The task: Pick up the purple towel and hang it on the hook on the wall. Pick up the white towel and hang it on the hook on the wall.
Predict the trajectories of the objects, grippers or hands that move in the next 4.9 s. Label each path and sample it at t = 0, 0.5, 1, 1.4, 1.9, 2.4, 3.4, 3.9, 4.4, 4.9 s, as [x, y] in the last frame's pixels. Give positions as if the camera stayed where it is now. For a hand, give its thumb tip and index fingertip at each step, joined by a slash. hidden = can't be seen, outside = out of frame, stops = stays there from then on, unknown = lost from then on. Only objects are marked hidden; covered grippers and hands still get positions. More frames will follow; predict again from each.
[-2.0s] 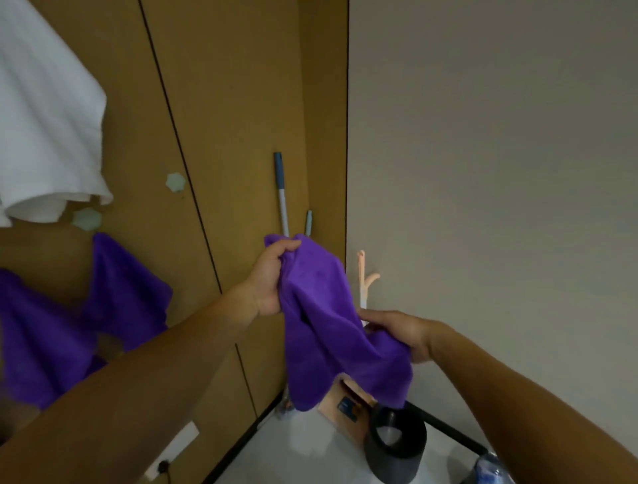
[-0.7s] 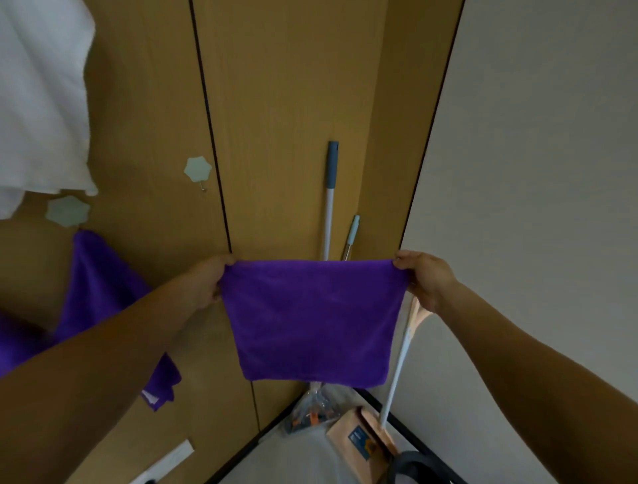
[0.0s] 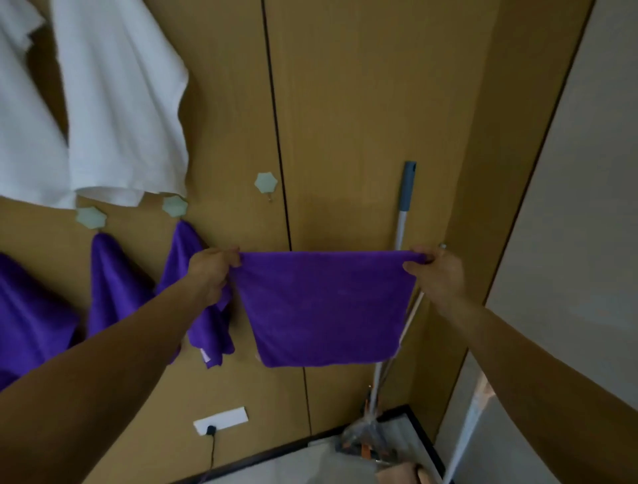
purple towel: [324, 307] [288, 320] [271, 303] [284, 268] [285, 271] [285, 277] [277, 282] stops
left hand: [237, 267]/[241, 248] [192, 265]/[183, 271] [216, 227]/[215, 228] [243, 194]/[243, 214] [259, 221]/[253, 232] [271, 218]/[270, 194] [270, 329]/[248, 314] outside/[96, 471] outside outside
right hand: [404, 265]/[411, 252] [353, 246]/[362, 247] [292, 233]/[295, 239] [293, 191]/[298, 199] [286, 211]/[290, 212] [282, 224]/[274, 204] [286, 316]/[288, 311] [192, 424]/[199, 399] outside outside

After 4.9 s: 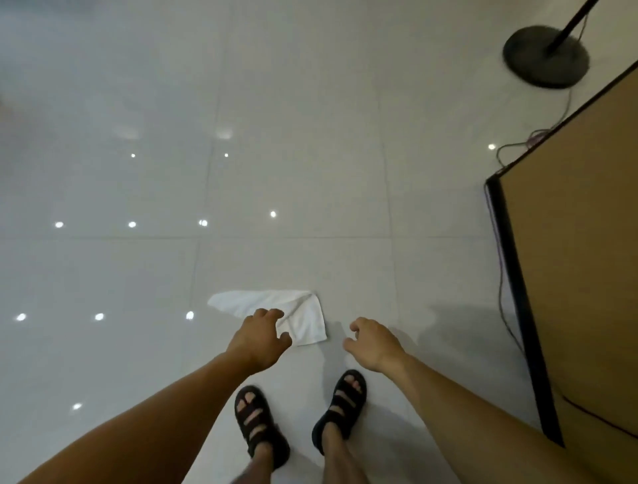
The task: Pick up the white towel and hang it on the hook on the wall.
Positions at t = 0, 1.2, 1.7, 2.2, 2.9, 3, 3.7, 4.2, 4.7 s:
white towel: [284, 309] [329, 292] [562, 233] hidden hidden hidden hidden hidden hidden
left hand: [287, 333]/[279, 312] [330, 294]/[332, 252] [618, 239]/[567, 229] unknown
right hand: [343, 339]/[352, 328] [339, 263]/[347, 268] unknown

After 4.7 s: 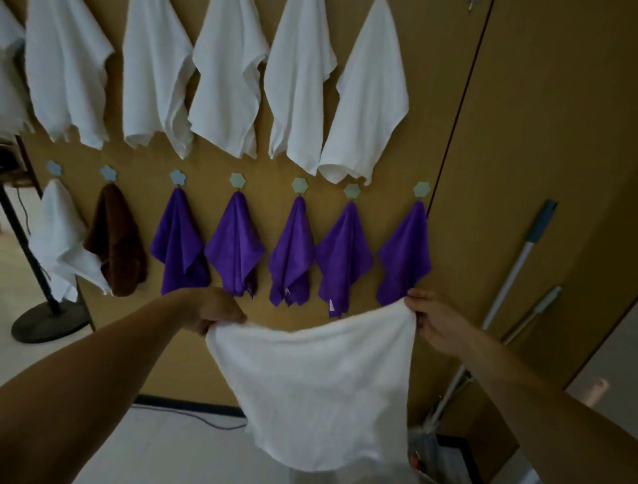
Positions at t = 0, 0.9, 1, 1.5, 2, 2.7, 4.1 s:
white towel: [321, 384] [346, 352] [341, 349] [353, 334] [344, 335] [384, 291] [452, 114]
left hand: [243, 327]/[241, 326] [263, 285]/[257, 286] [267, 274]/[264, 275] [280, 270]/[287, 262] [294, 257]/[289, 261] [316, 209]/[312, 216] [458, 0]/[454, 15]
right hand: [402, 304]/[402, 295] [446, 276]/[445, 265] [449, 280]/[445, 270] [457, 281]/[451, 273] [442, 294]/[441, 302] [456, 233]/[458, 243] [504, 11]/[507, 25]

